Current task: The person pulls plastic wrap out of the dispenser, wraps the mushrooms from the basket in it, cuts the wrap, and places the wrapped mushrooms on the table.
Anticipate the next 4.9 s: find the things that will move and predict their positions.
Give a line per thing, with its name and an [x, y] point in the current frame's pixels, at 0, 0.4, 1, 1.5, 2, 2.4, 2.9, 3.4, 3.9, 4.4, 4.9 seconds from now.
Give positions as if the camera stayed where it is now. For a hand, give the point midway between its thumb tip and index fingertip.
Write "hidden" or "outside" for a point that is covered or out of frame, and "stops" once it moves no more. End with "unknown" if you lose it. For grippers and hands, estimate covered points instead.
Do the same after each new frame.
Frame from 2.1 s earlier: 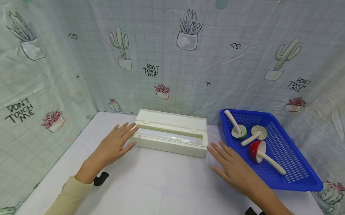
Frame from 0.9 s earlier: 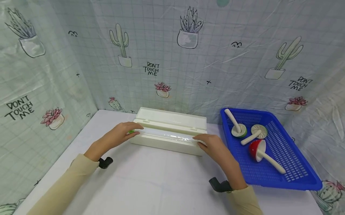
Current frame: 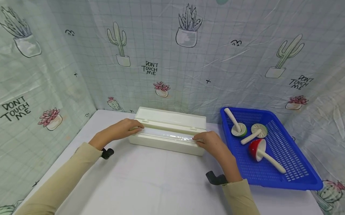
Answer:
clear plastic wrap sheet: [168, 135] [169, 135] [175, 134] [175, 132] [175, 131] [176, 131] [172, 130] [172, 129] [171, 129] stops
left hand: [141, 131] [143, 132] [166, 135] [166, 133] [165, 126] [164, 127] [150, 132] [151, 125] [143, 128] [138, 124] [138, 121]
right hand: [194, 142] [192, 134] [191, 128] [190, 126] [193, 126] [193, 125] [192, 124] [195, 122] [196, 120] [197, 119] [200, 119]

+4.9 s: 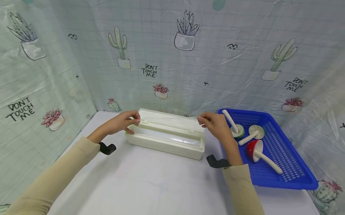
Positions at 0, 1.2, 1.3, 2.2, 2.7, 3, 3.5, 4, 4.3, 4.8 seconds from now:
clear plastic wrap sheet: [169, 127] [166, 116] [167, 116] [167, 114] [167, 112] [167, 111] [168, 113] [167, 112] [168, 110] [170, 108]
left hand: [137, 122] [135, 115] [136, 112] [133, 98] [134, 99] [136, 98] [137, 102] [138, 94] [143, 85] [147, 76]
right hand: [198, 119] [193, 98] [193, 98] [197, 96] [199, 95] [199, 95] [198, 101] [197, 102] [197, 102] [201, 99]

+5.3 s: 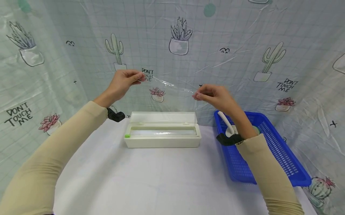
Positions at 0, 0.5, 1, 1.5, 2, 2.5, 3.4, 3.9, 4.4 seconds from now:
clear plastic wrap sheet: [165, 107] [164, 107] [162, 109] [162, 121] [164, 160] [163, 172] stops
left hand: [142, 75] [133, 78] [123, 90] [118, 115] [122, 185] [133, 203] [134, 183] stops
right hand: [196, 96] [198, 91] [198, 93] [203, 107] [205, 174] [192, 205] [189, 187] [191, 195] [195, 203]

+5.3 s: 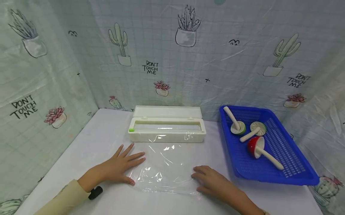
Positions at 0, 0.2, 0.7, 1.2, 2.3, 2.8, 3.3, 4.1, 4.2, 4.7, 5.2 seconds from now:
red-capped toy mushroom: [261, 151] [261, 151] [261, 151] [261, 151] [261, 151] [262, 151] [262, 151] [254, 139] [252, 140] [245, 137] [225, 136]
left hand: [139, 172] [141, 167] [143, 165] [142, 165] unknown
right hand: [193, 184] [194, 183] [195, 184] [201, 178] [251, 136] [254, 142] [254, 143] [243, 136] [241, 136] [233, 132] [213, 131]

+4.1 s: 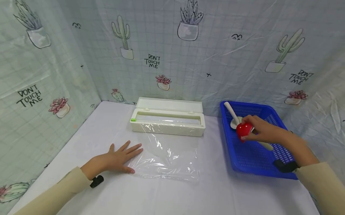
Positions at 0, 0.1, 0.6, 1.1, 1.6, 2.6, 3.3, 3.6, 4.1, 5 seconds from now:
red-capped toy mushroom: [250, 134] [249, 135] [241, 131] [221, 130] [204, 132] [173, 144] [159, 148] stops
right hand: [241, 132] [239, 132] [231, 128] [212, 126] [195, 130] [164, 144] [150, 150] stops

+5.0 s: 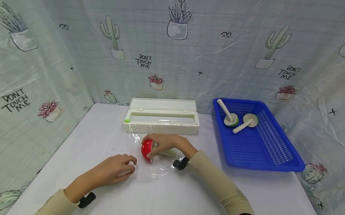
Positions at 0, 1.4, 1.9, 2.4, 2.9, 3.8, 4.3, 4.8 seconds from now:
red-capped toy mushroom: [154, 150] [156, 147] [159, 143] [162, 144] stops
clear plastic wrap sheet: [159, 160] [163, 147] [165, 146] [168, 145] [168, 145] [171, 147] [170, 147] [169, 144]
left hand: [131, 174] [150, 136] [152, 132] [156, 133] stops
right hand: [144, 151] [162, 156] [174, 153] [178, 161] [180, 160] [183, 167] [184, 168] [188, 155]

